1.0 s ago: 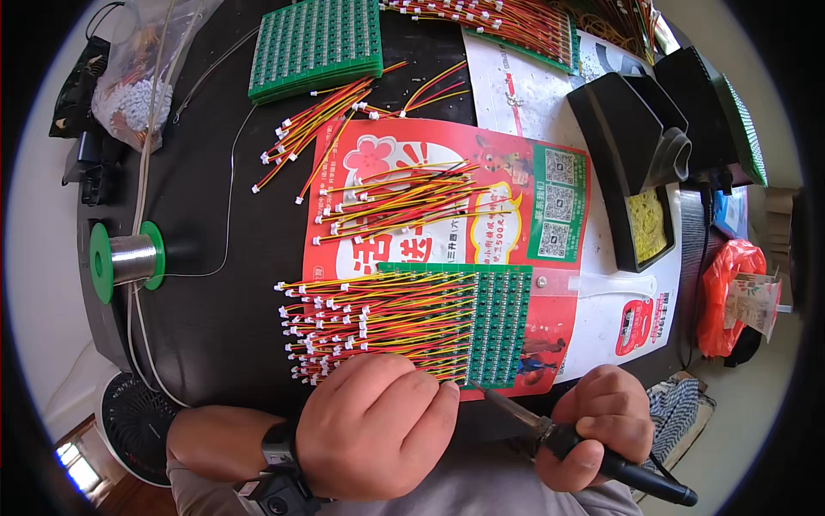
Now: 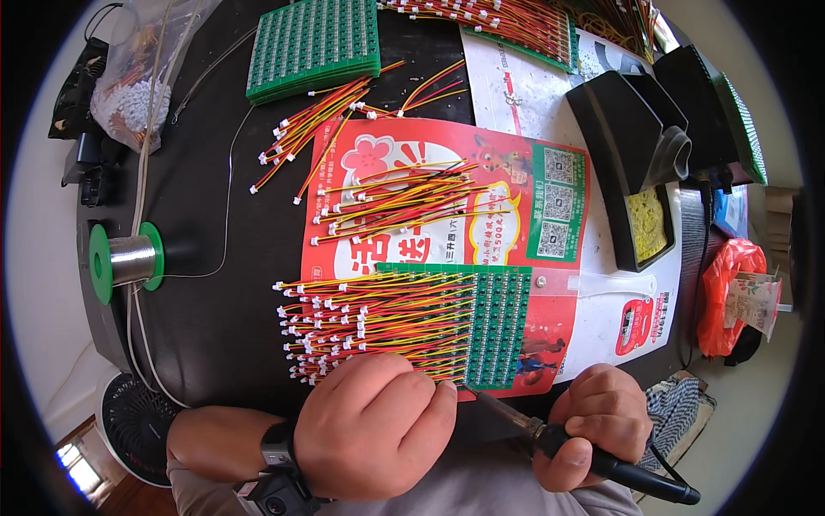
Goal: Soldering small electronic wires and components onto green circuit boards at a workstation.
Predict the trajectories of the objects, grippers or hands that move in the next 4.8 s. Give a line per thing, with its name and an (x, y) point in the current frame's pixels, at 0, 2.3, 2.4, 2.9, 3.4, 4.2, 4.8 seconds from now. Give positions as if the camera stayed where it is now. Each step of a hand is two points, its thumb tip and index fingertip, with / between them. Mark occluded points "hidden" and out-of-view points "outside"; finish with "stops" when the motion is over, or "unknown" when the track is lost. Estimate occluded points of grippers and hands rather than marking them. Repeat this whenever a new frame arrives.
black-handled soldering iron: (576, 450) (574, 452) (574, 452) (573, 453) (574, 453) (583, 453) (612, 424)
right hand: (559, 448)/(572, 426) (555, 447)/(569, 427) (553, 447)/(568, 427) (558, 445)/(570, 428) (555, 447)/(568, 428) (567, 458)/(577, 431) (624, 461)/(631, 398)

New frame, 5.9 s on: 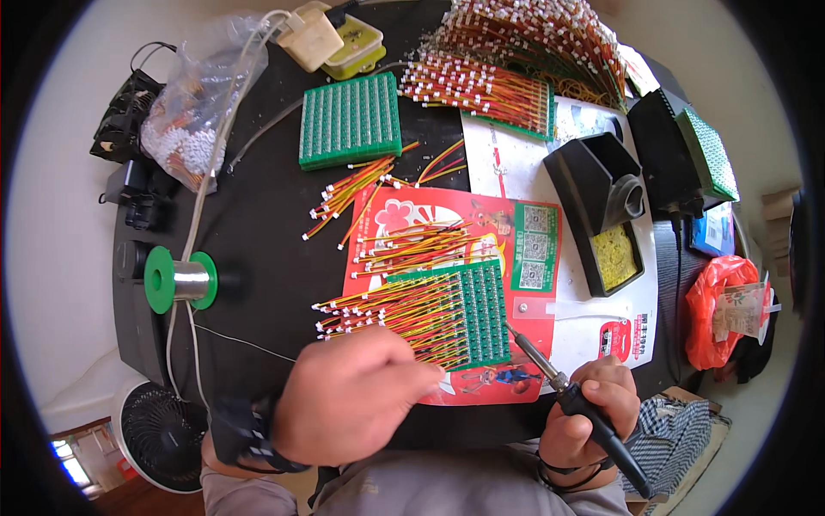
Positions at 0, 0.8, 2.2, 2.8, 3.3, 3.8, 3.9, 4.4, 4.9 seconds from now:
black-handled soldering iron: (583, 409) (555, 426) (559, 424) (550, 424) (548, 424) (552, 426) (553, 426) (638, 385) (665, 254)
thin silver solder wire strand: (264, 350) (290, 360) (292, 361) (292, 359) (293, 357) (291, 356) (290, 357) (283, 358) (274, 360)
left hand: (421, 380)/(426, 375) (427, 381)/(435, 380) (435, 382)/(442, 366) (435, 387)/(452, 368) (434, 388)/(452, 369) (433, 388)/(450, 371) (433, 388)/(450, 371) (437, 383)/(448, 371) (438, 382)/(450, 372)
right hand: (569, 436)/(586, 386) (540, 428)/(555, 406) (553, 431)/(571, 407) (544, 429)/(559, 407) (532, 430)/(549, 410) (543, 432)/(560, 408) (546, 431)/(564, 409) (625, 431)/(643, 372) (647, 262)/(668, 226)

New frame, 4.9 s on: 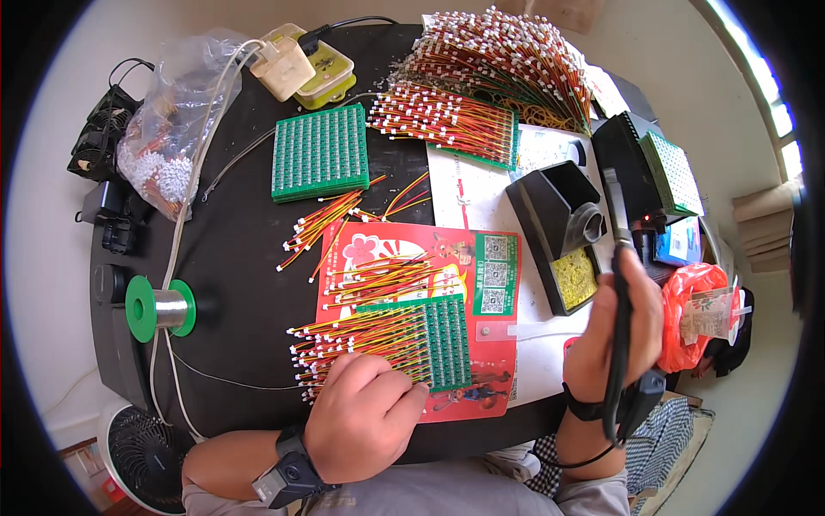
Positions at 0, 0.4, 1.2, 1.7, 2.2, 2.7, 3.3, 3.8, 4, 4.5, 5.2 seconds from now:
black-handled soldering iron: (623, 277) (613, 372) (612, 358) (610, 363) (620, 363) (572, 364) (521, 363) (517, 367) (515, 368) (512, 366) (508, 365)
green circuit board panel with attached wires: (415, 346) (415, 346) (414, 350) (414, 351) (414, 351) (414, 351) (417, 351) (417, 369) (420, 373) (422, 381) (422, 387)
red printed paper flyer: (419, 315) (419, 315) (419, 315) (419, 315) (419, 315) (419, 315) (418, 321) (419, 333) stops
thin silver solder wire strand: (255, 387) (192, 367) stops
red and yellow wire with white connector: hidden hidden hidden (332, 253) (327, 268) (404, 358) (399, 330) (402, 339) (414, 352) (421, 359) (405, 326)
left hand: (411, 402)/(421, 393) (396, 398)/(403, 370) (396, 412)/(405, 352) (313, 294)/(317, 277) (292, 292)/(291, 292) (367, 344)/(387, 336) (369, 333)/(378, 319) (369, 344)/(378, 331) (378, 349)/(390, 336) (396, 358)/(406, 349) (375, 328)/(376, 318)
right hand: (605, 285)/(625, 252) (606, 368)/(616, 349) (607, 356)/(620, 337) (616, 371)/(623, 347) (617, 372)/(633, 349) (522, 390)/(539, 378) (466, 399)/(490, 380) (473, 405)/(485, 386) (472, 410)/(483, 391) (460, 427)/(479, 388) (460, 430)/(472, 389)

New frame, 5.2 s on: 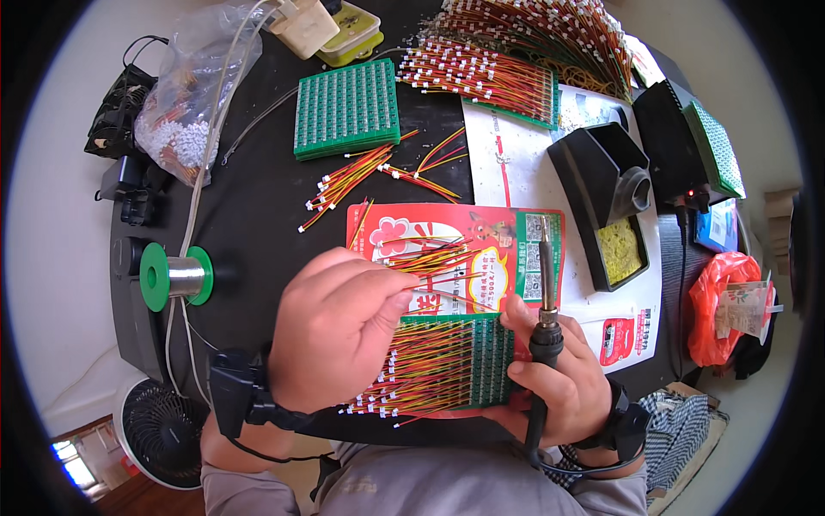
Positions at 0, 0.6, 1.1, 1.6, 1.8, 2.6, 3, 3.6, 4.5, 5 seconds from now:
black-handled soldering iron: (547, 343) (545, 342) (546, 344) (545, 348) (548, 346) (543, 354) (583, 349) (613, 352) (608, 378) (617, 373)
red and yellow wire with white connector: (438, 294) (406, 328) (431, 313) (439, 318) (412, 342) (446, 283) (350, 288) (433, 327) (422, 329) (433, 321)
left hand: (406, 295)/(406, 284) (370, 326)/(379, 311) (385, 302)/(403, 288) (399, 318)/(418, 297) (408, 346)/(413, 325) (432, 297)/(433, 295) (391, 312)/(393, 295) (425, 353)/(432, 330) (425, 335)/(431, 319) (420, 342)/(428, 317)
right hand: (489, 412)/(507, 368) (490, 410)/(511, 365) (490, 405)/(512, 362) (492, 409)/(506, 370) (490, 411)/(510, 369) (493, 417)/(503, 378) (502, 414)/(538, 378) (590, 438)/(622, 355) (607, 461)/(621, 355) (600, 421)/(635, 356)

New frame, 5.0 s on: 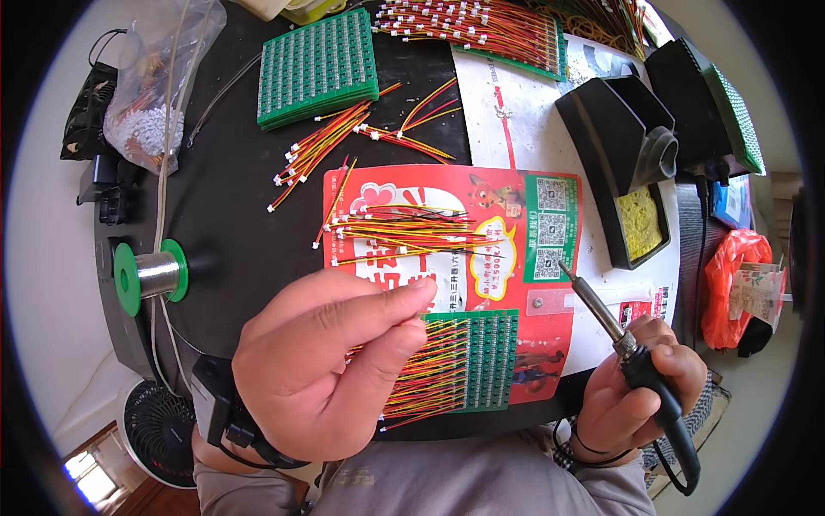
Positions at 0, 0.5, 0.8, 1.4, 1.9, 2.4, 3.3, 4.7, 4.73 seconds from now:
black-handled soldering iron: (641, 369) (632, 377) (626, 383) (617, 389) (611, 395) (596, 399) (578, 397) stops
red and yellow wire with white connector: (425, 313) (457, 361) (447, 354) (469, 354) (493, 334) (480, 333) (473, 324) stops
left hand: (411, 340)/(419, 309) (430, 348)/(445, 336) (418, 347)/(437, 336) (440, 343)/(460, 339) (445, 334)/(473, 330) (437, 350)/(465, 334) (439, 352)/(462, 330) stops
right hand: (620, 426)/(659, 348) (632, 434)/(641, 346) (593, 445)/(638, 352) (567, 453)/(618, 371) (606, 419)/(622, 371) (552, 401)/(595, 375) (544, 404)/(578, 375) (536, 409)/(579, 379) (536, 409)/(579, 379)

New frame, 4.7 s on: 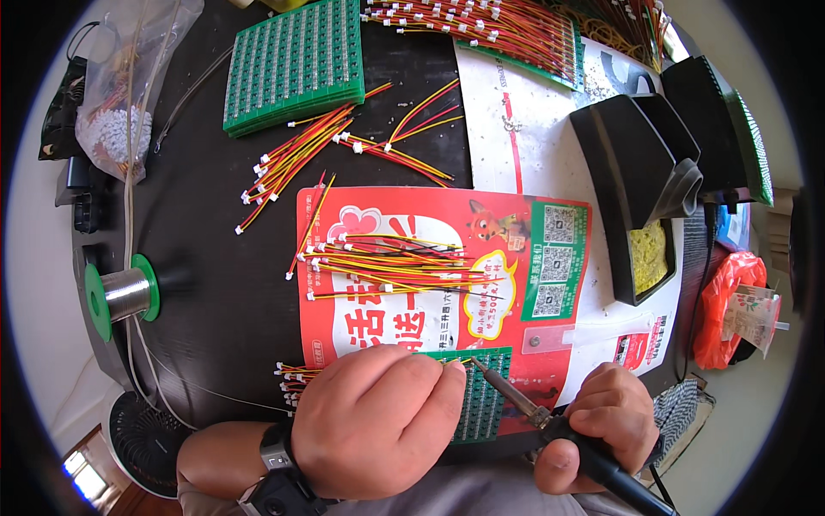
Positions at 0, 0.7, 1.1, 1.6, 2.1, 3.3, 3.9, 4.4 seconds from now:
black-handled soldering iron: (570, 437) (568, 438) (580, 442) (577, 442) (570, 437) (570, 437) (583, 442) (610, 433)
red and yellow wire with white connector: (464, 361) (464, 361) (464, 361) (447, 365) (449, 362) hidden hidden hidden
right hand: (528, 450)/(574, 420) (532, 458)/(577, 423) (552, 466)/(594, 421) (550, 457)/(587, 423) (536, 448)/(578, 417) (534, 449)/(575, 418) (554, 463)/(590, 422) (604, 433)/(617, 398)

